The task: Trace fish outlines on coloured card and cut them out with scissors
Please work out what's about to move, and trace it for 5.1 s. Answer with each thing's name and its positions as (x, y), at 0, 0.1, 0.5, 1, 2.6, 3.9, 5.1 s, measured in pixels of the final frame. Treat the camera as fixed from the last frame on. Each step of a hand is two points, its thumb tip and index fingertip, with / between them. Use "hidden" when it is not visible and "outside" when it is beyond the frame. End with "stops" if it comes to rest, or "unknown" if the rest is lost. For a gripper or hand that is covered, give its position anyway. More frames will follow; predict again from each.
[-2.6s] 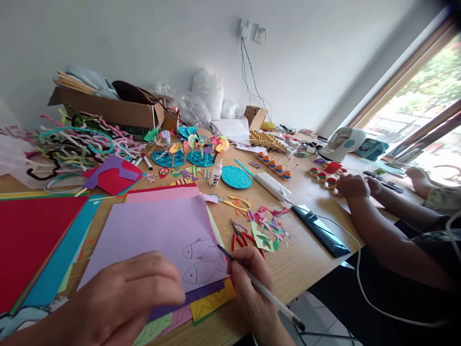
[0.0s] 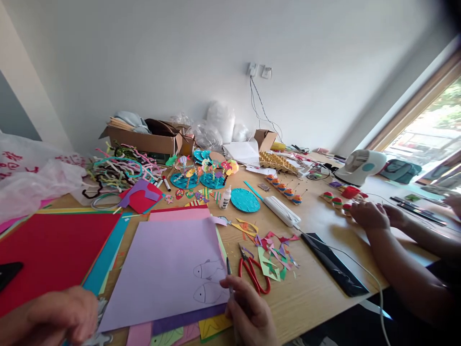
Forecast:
clear pen with black ends: (230, 284) (241, 285) (239, 234) (231, 221) (97, 264) hidden hidden
small paper fish template: (224, 221) (224, 221) (224, 221) (224, 221) (224, 221) (223, 219) (227, 212)
right hand: (232, 297)/(227, 277) (242, 284)/(239, 261) (240, 241)/(235, 239) (233, 228)/(228, 226) (202, 282)/(197, 288) (229, 222)/(223, 219) (229, 209)/(228, 216)

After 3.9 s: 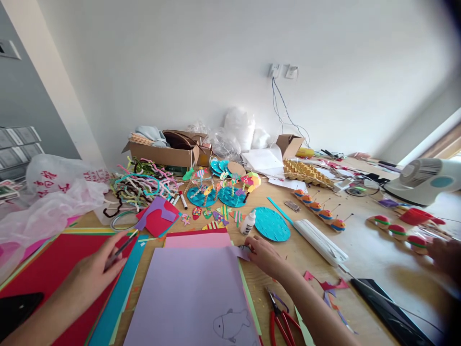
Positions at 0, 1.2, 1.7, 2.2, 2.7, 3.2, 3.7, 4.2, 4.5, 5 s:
clear pen with black ends: hidden hidden (127, 200) (128, 206) (125, 205) (106, 188) (157, 303) outside outside (165, 320)
small red card square: (158, 220) hidden (150, 203) (150, 211) (144, 206) (133, 187) (197, 283) (194, 336) (194, 336) (190, 329)
small paper fish template: (245, 249) (251, 242) (255, 243) (245, 256) (244, 266) (247, 266) (248, 290) (234, 323) outside outside
purple card offcut: (156, 209) hidden (147, 192) (147, 202) (153, 210) stops
right hand: (253, 254)/(245, 248) (254, 239)/(251, 246) (255, 244)/(252, 247) (249, 258)/(246, 264) (247, 267)/(244, 274) (250, 267)/(243, 268) (258, 294)/(250, 295) (243, 329)/(234, 319) outside outside

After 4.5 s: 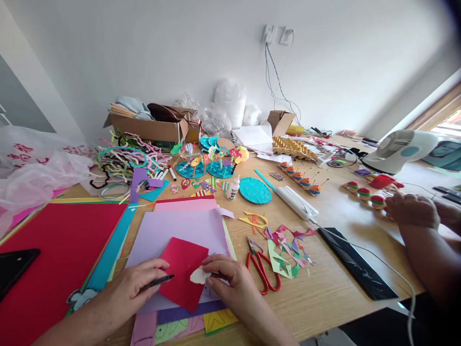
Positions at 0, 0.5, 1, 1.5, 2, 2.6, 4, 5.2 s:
clear pen with black ends: (153, 284) (156, 261) (140, 272) (130, 281) (133, 278) (162, 268) (190, 266) (187, 263)
small paper fish template: (200, 276) (187, 284) (184, 285) (187, 282) (184, 285) (178, 299) (184, 285) (184, 283)
left hand: (159, 283)/(172, 282) (158, 263)/(170, 260) (164, 262)/(170, 266) (151, 259)/(159, 265) (139, 250)/(155, 258) (165, 244)/(174, 258) (159, 298)/(182, 300) (155, 304)/(172, 287)
right hand: (206, 278)/(198, 275) (198, 285)/(183, 286) (199, 286)/(179, 287) (192, 276)/(187, 274) (190, 278)/(187, 276) (188, 278)/(176, 266) (195, 289)/(182, 287) (194, 287)/(179, 284)

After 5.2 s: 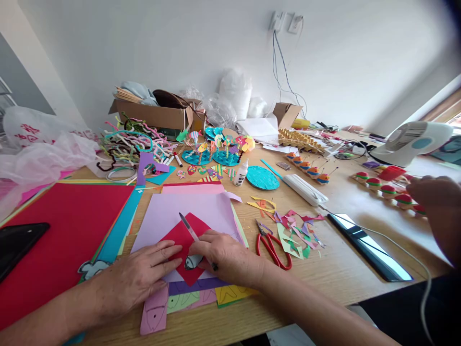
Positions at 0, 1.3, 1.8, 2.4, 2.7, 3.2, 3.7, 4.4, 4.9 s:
clear pen with black ends: (197, 240) (204, 235) (204, 234) (205, 234) (233, 234) (233, 254) (238, 258) (237, 253) (232, 251)
left hand: (166, 278)/(182, 263) (175, 267)/(190, 272) (165, 269)/(191, 270) (169, 271)/(193, 273) (176, 264)/(190, 274) (190, 258)/(191, 272) (188, 265)/(193, 271) (193, 265)/(201, 268) (188, 267)/(204, 265)
right hand: (205, 263)/(190, 259) (206, 261)/(194, 255) (207, 260)/(196, 253) (205, 257)/(196, 251) (230, 246)/(215, 231) (222, 255)/(215, 262) (221, 264)/(215, 262) (219, 255)/(216, 255) (213, 256)/(211, 256)

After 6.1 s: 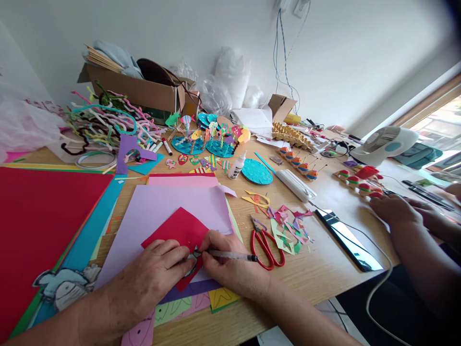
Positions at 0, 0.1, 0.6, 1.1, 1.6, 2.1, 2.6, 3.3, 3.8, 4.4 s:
left hand: (177, 271)/(196, 264) (177, 270)/(197, 264) (179, 269)/(197, 265) (177, 268)/(196, 265) (178, 269)/(199, 264) (171, 266)/(198, 263) (170, 268)/(200, 261) (170, 266)/(200, 261) (171, 265)/(198, 260) (170, 263)/(199, 262)
right hand: (207, 255)/(202, 259) (207, 255)/(203, 258) (208, 257)/(204, 260) (207, 258)/(202, 260) (208, 251)/(204, 254) (208, 249)/(205, 250) (208, 248)/(207, 250) (209, 249)/(206, 251) (210, 254)/(208, 256) (210, 249)/(208, 251)

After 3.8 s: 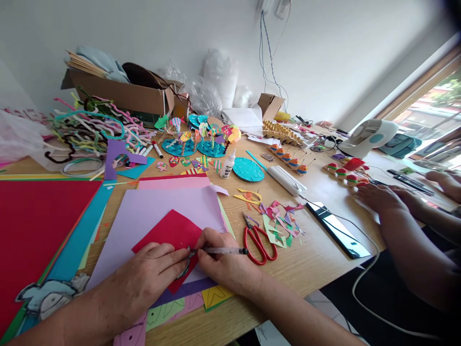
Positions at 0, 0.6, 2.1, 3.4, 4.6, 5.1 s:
clear pen with black ends: (219, 251) (220, 248) (223, 256) (227, 263) (226, 260) (219, 266)
right hand: (202, 254)/(200, 255) (202, 249)/(200, 250) (208, 256)/(204, 258) (209, 261)/(205, 263) (211, 260)/(206, 260) (204, 266)/(198, 266)

